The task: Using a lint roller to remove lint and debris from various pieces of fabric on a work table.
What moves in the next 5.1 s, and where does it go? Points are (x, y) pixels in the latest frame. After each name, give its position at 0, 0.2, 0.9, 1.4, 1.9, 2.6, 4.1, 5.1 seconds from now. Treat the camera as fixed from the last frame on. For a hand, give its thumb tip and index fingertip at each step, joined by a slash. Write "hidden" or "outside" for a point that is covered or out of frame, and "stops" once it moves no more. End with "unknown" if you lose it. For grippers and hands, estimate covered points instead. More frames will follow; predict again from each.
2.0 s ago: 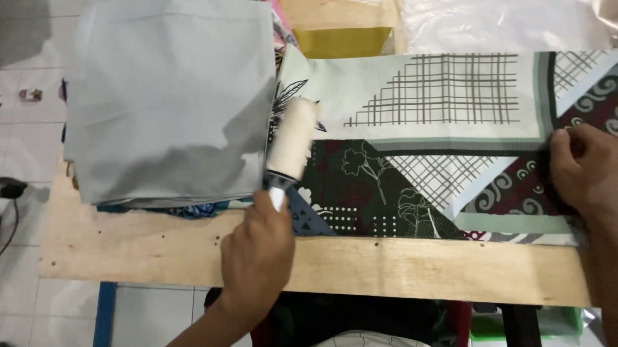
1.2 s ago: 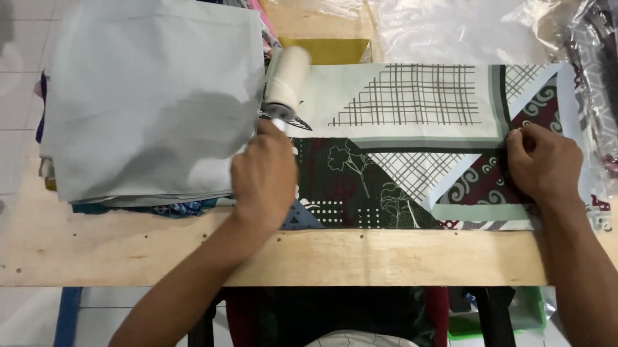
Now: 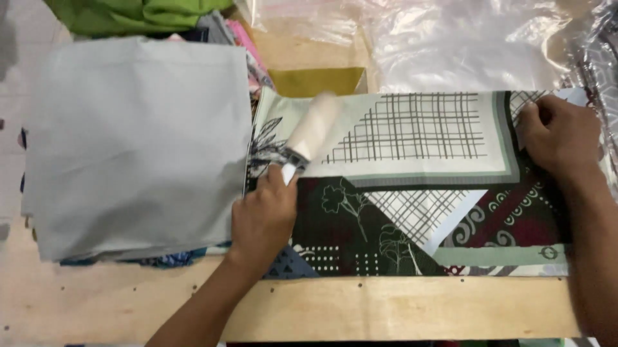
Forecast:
lint roller with white handle: (309, 139) (293, 125) (280, 124) (282, 119) (311, 127) (319, 141) (317, 136) (285, 129)
left hand: (297, 177)/(277, 180) (286, 174)/(267, 180) (280, 172)/(257, 180) (281, 172)/(261, 173) (299, 180)/(281, 177) (301, 182)/(285, 181) (296, 177)/(281, 181) (281, 176)/(262, 182)

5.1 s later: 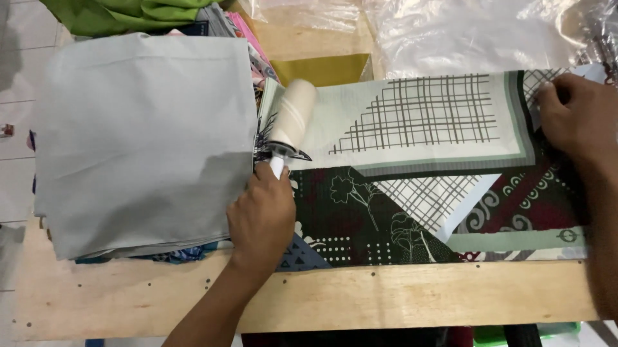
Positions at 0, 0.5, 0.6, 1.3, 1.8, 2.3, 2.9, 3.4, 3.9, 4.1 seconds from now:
lint roller with white handle: (291, 122) (297, 125) (285, 118) (312, 126) (313, 116) (329, 145) (466, 100) (381, 140) (441, 79) (421, 101)
left hand: (288, 170)/(270, 177) (293, 175)/(277, 179) (286, 169)/(268, 174) (304, 173)/(283, 176) (304, 172)/(292, 170) (339, 215)/(340, 186) (354, 180)/(348, 159) (322, 148)/(315, 110) (294, 137)/(305, 102) (303, 139)/(307, 110)
right hand: (544, 81)/(545, 100) (545, 83)/(547, 101) (545, 85)/(548, 104) (544, 83)/(547, 100) (541, 85)/(549, 104) (426, 195)/(413, 171) (455, 157)/(454, 147) (419, 174)/(417, 141) (467, 121)/(477, 94) (454, 135)/(461, 106)

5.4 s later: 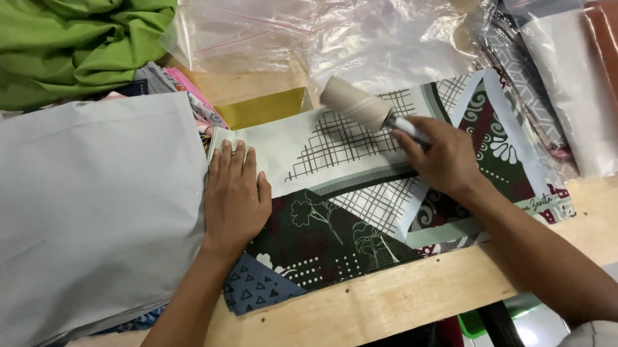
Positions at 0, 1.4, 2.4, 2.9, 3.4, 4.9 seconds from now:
lint roller with white handle: (365, 108) (329, 130) (315, 161) (339, 134) (284, 256) (300, 268)
left hand: (264, 173)/(252, 152) (279, 188)/(258, 144) (257, 201)/(244, 171) (229, 180)/(229, 154) (234, 181)/(230, 147) (223, 173)/(228, 147)
right hand: (397, 137)/(401, 121) (350, 170)/(351, 133) outside/(297, 330) (401, 140)/(409, 120) (359, 220)/(349, 230) (360, 238)/(367, 236)

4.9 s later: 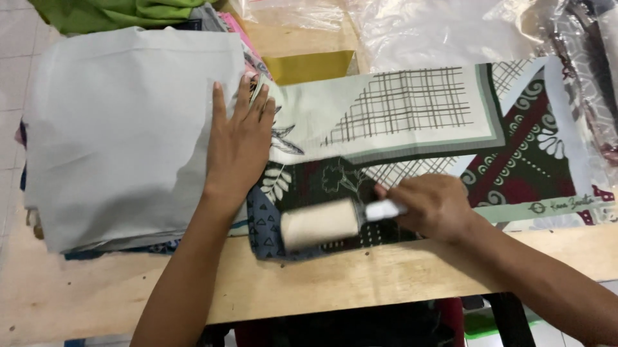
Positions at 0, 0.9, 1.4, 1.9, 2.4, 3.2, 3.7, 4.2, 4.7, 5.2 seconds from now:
lint roller with white handle: (331, 222) (340, 187) (474, 189) outside outside (554, 198) (541, 179) (531, 157) (463, 122) (484, 113)
left hand: (263, 125)/(271, 101) (292, 131)/(300, 127) (339, 196)/(320, 209) (334, 202)/(316, 213) (335, 203)/(318, 211) (336, 203)/(318, 213) (337, 201)/(319, 213) (337, 200)/(322, 210) (317, 174)/(310, 130) (318, 175)/(310, 127)
right hand: (388, 209)/(395, 208) (400, 191)/(397, 185) (494, 267)/(505, 226) (615, 257)/outside outside (551, 260)/(573, 245) (549, 238)/(569, 235) (566, 212)/(567, 205) (506, 168)/(511, 137) (534, 142)/(542, 124)

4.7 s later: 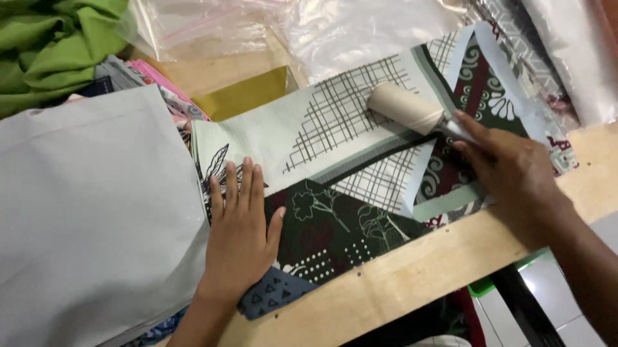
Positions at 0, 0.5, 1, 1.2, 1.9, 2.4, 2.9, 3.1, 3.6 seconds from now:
lint roller with white handle: (414, 112) (431, 97) (471, 42) (538, 12) (473, 10) outside (394, 3) outside outside
right hand: (467, 143)/(463, 113) (485, 109)/(488, 90) (503, 84)/(520, 71) (544, 63)/(556, 57) (511, 44)/(522, 28) (428, 10)/outside (418, 14)/(411, 20) (415, 23)/(406, 21) (438, 39)/(429, 35)

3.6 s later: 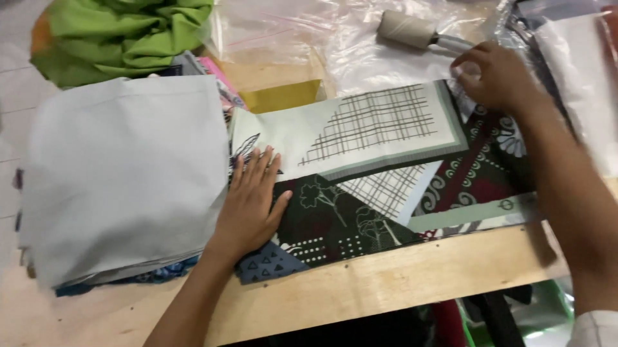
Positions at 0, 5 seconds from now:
left hand: (290, 192)/(281, 154) (284, 197)/(266, 155)
right hand: (458, 73)/(451, 70) (448, 43)/(455, 63)

